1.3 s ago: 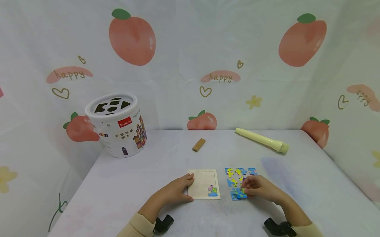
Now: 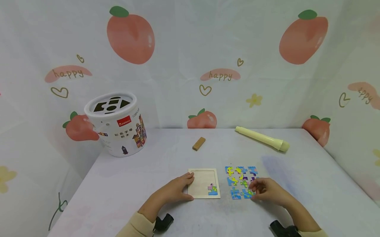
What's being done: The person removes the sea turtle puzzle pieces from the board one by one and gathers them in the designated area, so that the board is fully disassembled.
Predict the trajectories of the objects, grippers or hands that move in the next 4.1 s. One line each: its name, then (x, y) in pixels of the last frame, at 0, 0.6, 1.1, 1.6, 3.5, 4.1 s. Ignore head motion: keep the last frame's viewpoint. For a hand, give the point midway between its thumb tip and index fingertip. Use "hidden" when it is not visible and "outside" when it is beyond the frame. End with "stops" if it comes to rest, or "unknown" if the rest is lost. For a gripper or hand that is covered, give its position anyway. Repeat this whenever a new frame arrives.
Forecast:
right hand: (249, 195) (249, 196) (249, 194) (236, 190) (210, 189) (210, 188)

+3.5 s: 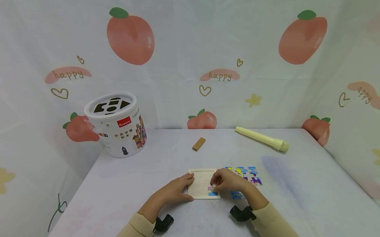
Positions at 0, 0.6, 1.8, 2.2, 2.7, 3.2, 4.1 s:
pink, green and blue puzzle corner piece: (213, 191) (212, 190) (224, 190) (233, 189) (247, 188) (258, 192) (263, 192)
right hand: (210, 190) (211, 188) (222, 186) (231, 185) (244, 186) (256, 188) (260, 189)

